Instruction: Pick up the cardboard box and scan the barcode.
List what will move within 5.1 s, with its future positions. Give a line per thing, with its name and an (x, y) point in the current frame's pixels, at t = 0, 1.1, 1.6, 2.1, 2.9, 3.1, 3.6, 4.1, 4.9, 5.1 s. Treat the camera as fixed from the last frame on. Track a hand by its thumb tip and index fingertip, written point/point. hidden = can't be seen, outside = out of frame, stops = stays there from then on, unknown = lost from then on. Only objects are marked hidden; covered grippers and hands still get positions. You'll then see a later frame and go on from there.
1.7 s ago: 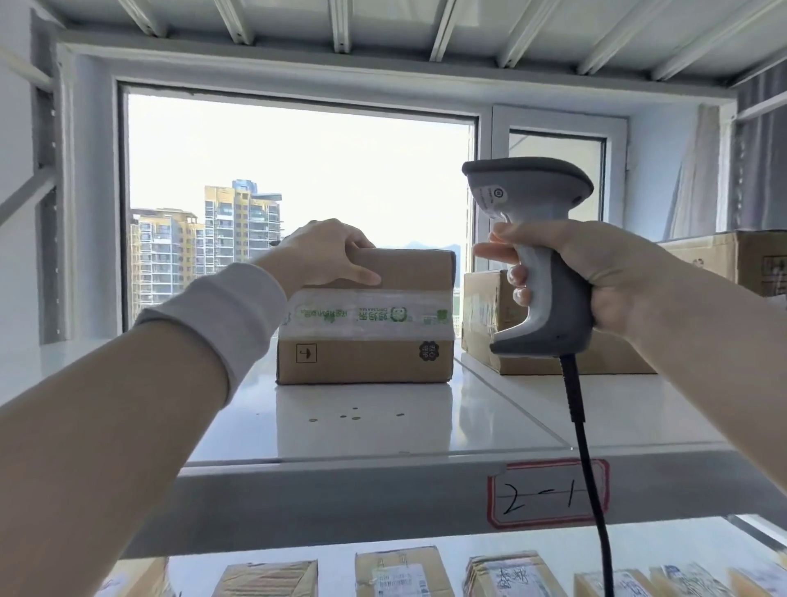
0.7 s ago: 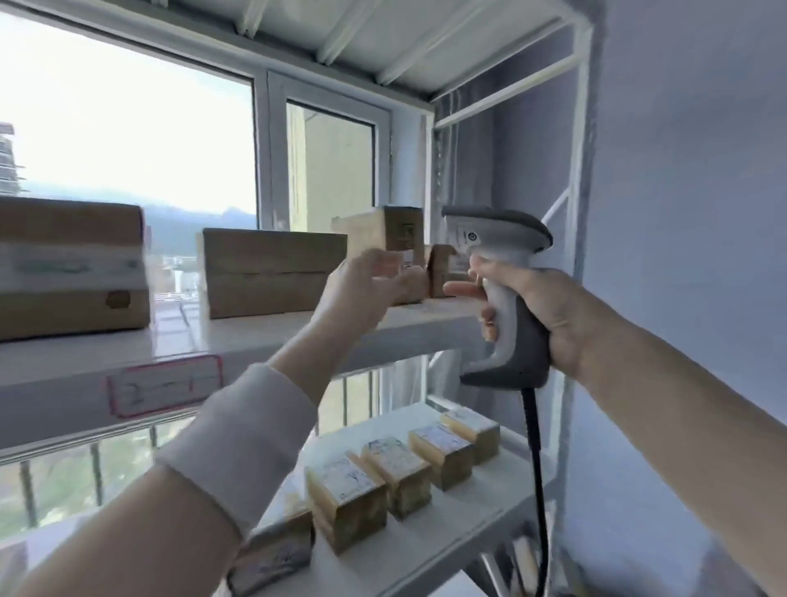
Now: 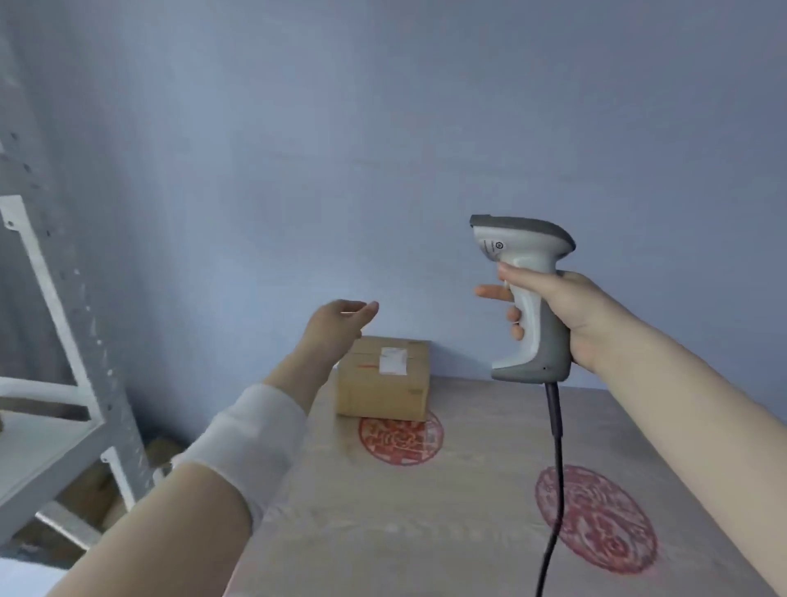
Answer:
gray corded barcode scanner: (535, 302) (447, 365) (440, 369) (439, 369) (454, 363) (459, 364) (511, 346) (523, 348) (516, 330) (516, 328)
cardboard box with white label and red stripe: (384, 377) (386, 357) (386, 361) (385, 356) (395, 348) (397, 347) (426, 343) (439, 326) (445, 312) (446, 310)
left hand: (377, 301)/(368, 306) (358, 366)/(346, 378) (353, 370)/(343, 378) (349, 370)/(343, 375) (348, 359)/(345, 366) (349, 359)/(346, 367) (370, 357)/(370, 362) (391, 354)/(391, 357) (391, 347)/(393, 348) (390, 345)/(392, 347)
right hand: (491, 267)/(494, 274) (432, 355)/(432, 359) (428, 360)/(429, 367) (426, 358)/(429, 366) (440, 350)/(444, 359) (444, 350)/(447, 359) (496, 333)/(497, 336) (501, 334)/(505, 345) (492, 315)/(498, 330) (492, 313)/(499, 328)

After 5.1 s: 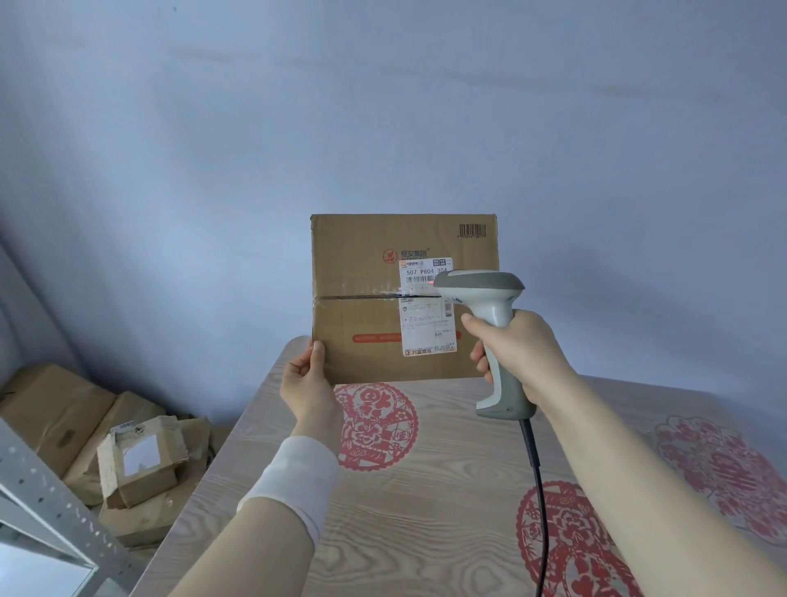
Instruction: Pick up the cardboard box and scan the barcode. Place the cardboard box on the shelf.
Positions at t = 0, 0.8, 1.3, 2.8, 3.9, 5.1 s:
gray corded barcode scanner: (498, 345) (503, 335) (383, 361) hidden hidden hidden
cardboard box with white label and red stripe: (403, 298) (369, 291) (172, 297) hidden hidden hidden
left hand: (320, 344)/(321, 348) (272, 344)/(274, 347) outside unknown
right hand: (464, 315)/(471, 342) (470, 302)/(475, 314) (339, 335)/(346, 347) unknown

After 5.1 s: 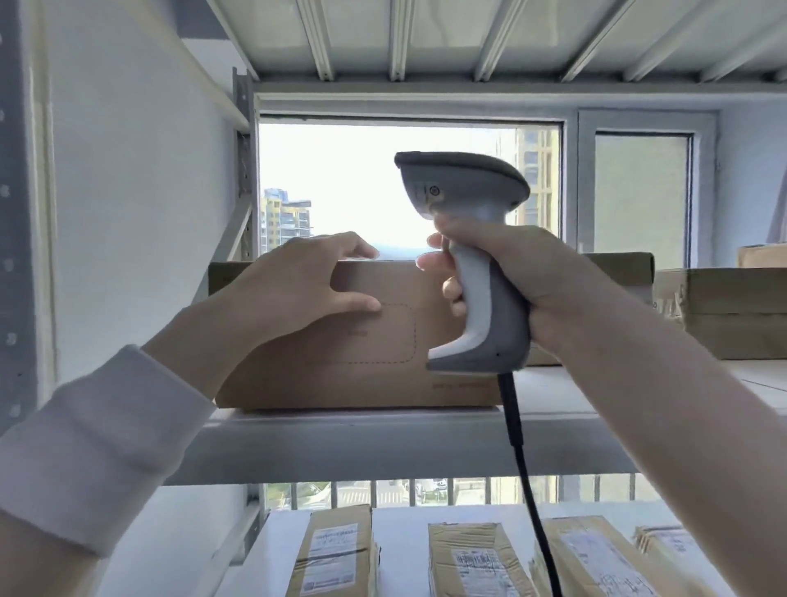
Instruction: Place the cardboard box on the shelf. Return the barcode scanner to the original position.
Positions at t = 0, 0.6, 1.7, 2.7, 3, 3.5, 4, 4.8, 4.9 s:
gray corded barcode scanner: (480, 262) (421, 292) (441, 305) (614, 358) outside hidden hidden hidden hidden
cardboard box with white label and red stripe: (359, 335) (358, 331) (360, 323) (386, 323) (386, 323) hidden hidden hidden hidden
left hand: (384, 305)/(382, 255) (373, 305)/(370, 269) (374, 300)/(371, 275) (506, 242)/(494, 245) outside unknown
right hand: (427, 224)/(426, 246) (374, 258)/(376, 276) (399, 277)/(397, 291) (564, 302)/(552, 318) outside unknown

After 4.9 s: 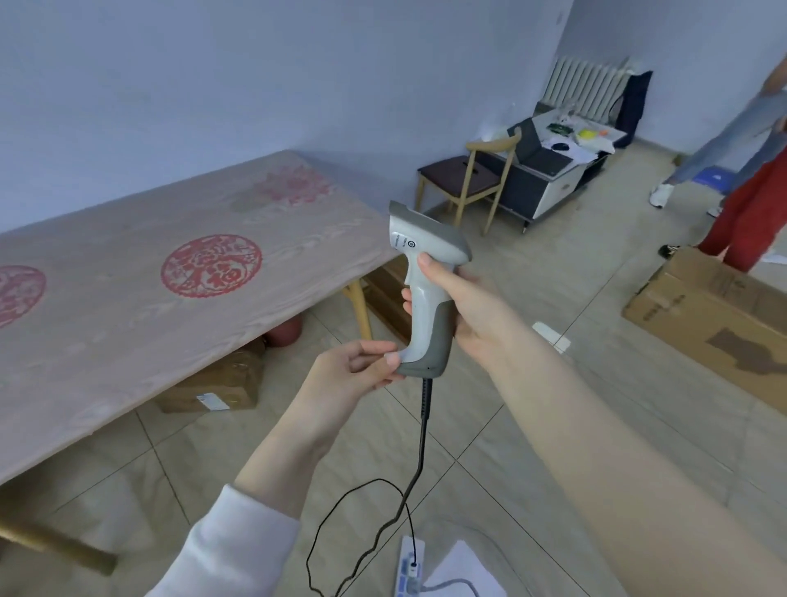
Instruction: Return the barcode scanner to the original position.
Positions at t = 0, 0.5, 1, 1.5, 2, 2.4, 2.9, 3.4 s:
gray corded barcode scanner: (429, 292) (463, 214) (491, 172) (531, 159) (488, 177) (459, 217) (432, 263) (426, 276)
left hand: (398, 354)/(398, 348) (441, 255)/(441, 254) (471, 204)/(471, 204) (523, 183)/(520, 186) (491, 193)/(487, 197) (464, 226)/(462, 231) (440, 271)/(438, 272) (433, 285)/(430, 290)
right hand: (413, 258)/(410, 265) (454, 191)/(449, 197) (488, 153)/(482, 163) (526, 147)/(520, 154) (482, 167)/(478, 175) (451, 210)/(452, 221) (423, 259)/(428, 265) (421, 270)/(424, 274)

